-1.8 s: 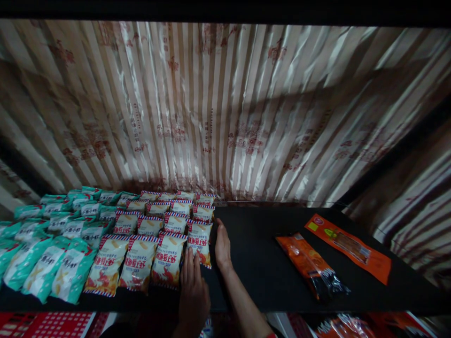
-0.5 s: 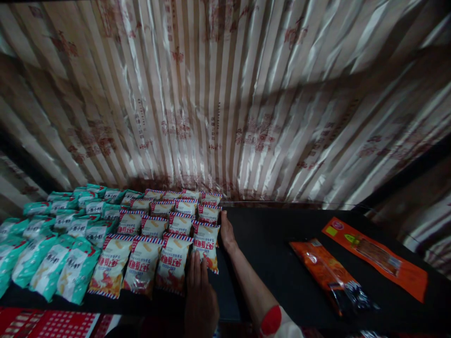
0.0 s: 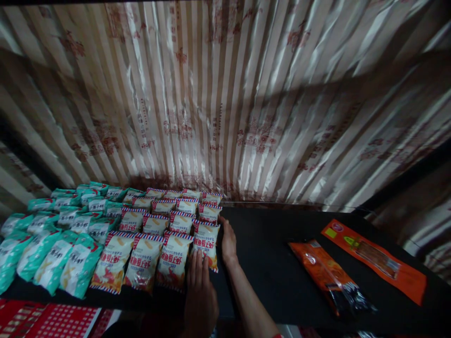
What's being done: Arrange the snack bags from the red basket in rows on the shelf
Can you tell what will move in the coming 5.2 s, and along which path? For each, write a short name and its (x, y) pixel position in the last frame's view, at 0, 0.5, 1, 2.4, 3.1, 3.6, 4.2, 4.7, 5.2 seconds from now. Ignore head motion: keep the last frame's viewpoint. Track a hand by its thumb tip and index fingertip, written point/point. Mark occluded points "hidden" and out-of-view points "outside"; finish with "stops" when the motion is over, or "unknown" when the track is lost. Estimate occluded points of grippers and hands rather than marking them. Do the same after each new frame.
left hand: (204, 284)/(207, 258) (204, 284)/(207, 259) (205, 283)/(207, 260) outside outside outside outside outside outside
right hand: (227, 223)/(219, 217) (226, 240)/(217, 232) (218, 264)/(215, 250) outside outside outside outside outside outside

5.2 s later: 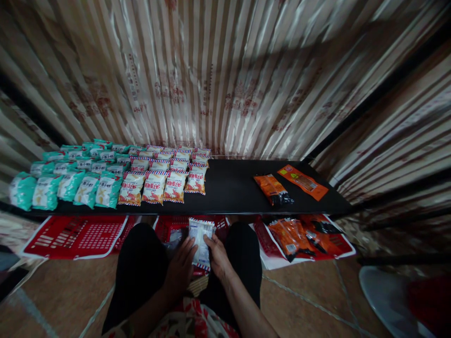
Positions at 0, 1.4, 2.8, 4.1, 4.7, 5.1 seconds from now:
cream snack bag with striped ends: (201, 242) (197, 239) (194, 243) (196, 237) (195, 241) (192, 247)
left hand: (187, 263)/(198, 248) (195, 257)/(191, 243) (191, 246)/(190, 246) (193, 245)/(186, 236) (188, 248)/(189, 241) (188, 251)/(193, 236)
right hand: (205, 236)/(203, 232) (203, 239)/(202, 230) (202, 248)/(198, 245) (195, 244)/(192, 255) (199, 242)/(203, 260) (200, 241)/(202, 232)

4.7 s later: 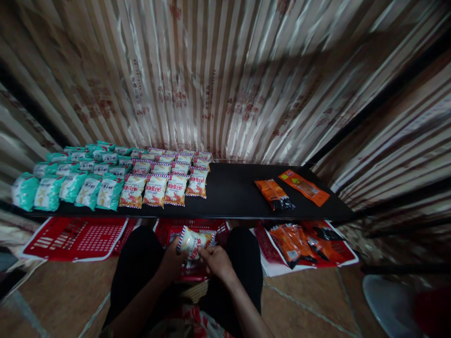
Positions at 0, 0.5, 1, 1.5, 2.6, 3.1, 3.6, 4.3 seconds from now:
cream snack bag with striped ends: (195, 245) (192, 251) (196, 249) (202, 238) (205, 221) (208, 203) (202, 191) (197, 191)
left hand: (187, 252)/(188, 245) (188, 255)/(193, 240) (191, 249)/(195, 237) unknown
right hand: (199, 246)/(203, 265) (200, 245)/(202, 236) (202, 242)/(198, 239) (209, 232)/(206, 236) (208, 225)/(206, 222) (209, 206)/(209, 206) (203, 195)/(204, 193) (200, 194)/(201, 191)

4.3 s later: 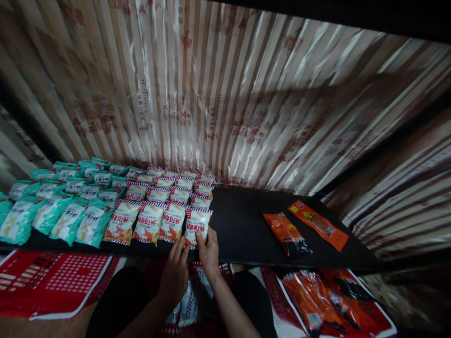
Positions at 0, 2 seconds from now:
left hand: (183, 265)/(191, 246) (215, 306)/(222, 285)

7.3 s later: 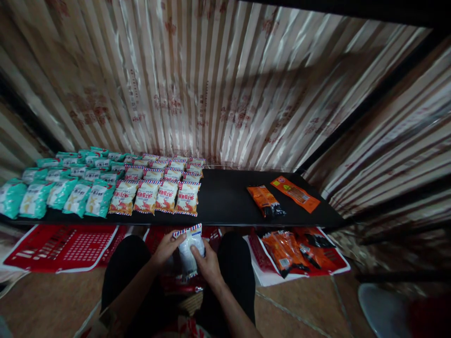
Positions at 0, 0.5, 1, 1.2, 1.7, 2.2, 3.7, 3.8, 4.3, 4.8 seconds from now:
cream snack bag with striped ends: (190, 251) (196, 247) (201, 243) (204, 243) (209, 239) (210, 239) (198, 242) (198, 242) (194, 243) (194, 244)
left hand: (186, 235)/(187, 236) (196, 244)/(197, 242) (200, 242)/(199, 242) (201, 239)/(200, 241) (203, 233)/(204, 236) (201, 232)/(201, 232) unknown
right hand: (194, 247)/(194, 242) (200, 243)/(200, 243) (204, 243)/(204, 239) (207, 245)/(205, 238) (211, 242)/(209, 235) (212, 242)/(212, 236) (198, 258)/(202, 239) (197, 259)/(201, 239) (197, 259)/(196, 245) (200, 250)/(202, 241)

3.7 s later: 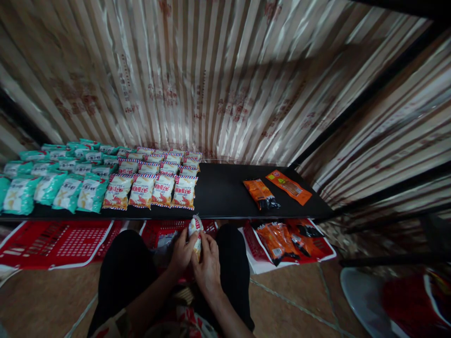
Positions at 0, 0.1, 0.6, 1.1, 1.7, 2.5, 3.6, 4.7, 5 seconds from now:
cream snack bag with striped ends: (196, 236) (195, 235) (192, 236) (191, 237) (204, 232) (208, 227) (219, 197) (219, 169) (214, 165)
right hand: (196, 251)/(200, 232) (195, 252)/(198, 233) (195, 252)/(194, 238) (198, 243)/(199, 235) (209, 237)/(208, 233) (216, 231)/(211, 228) (225, 200)/(225, 196) (223, 171)/(226, 167) (218, 167)/(221, 162)

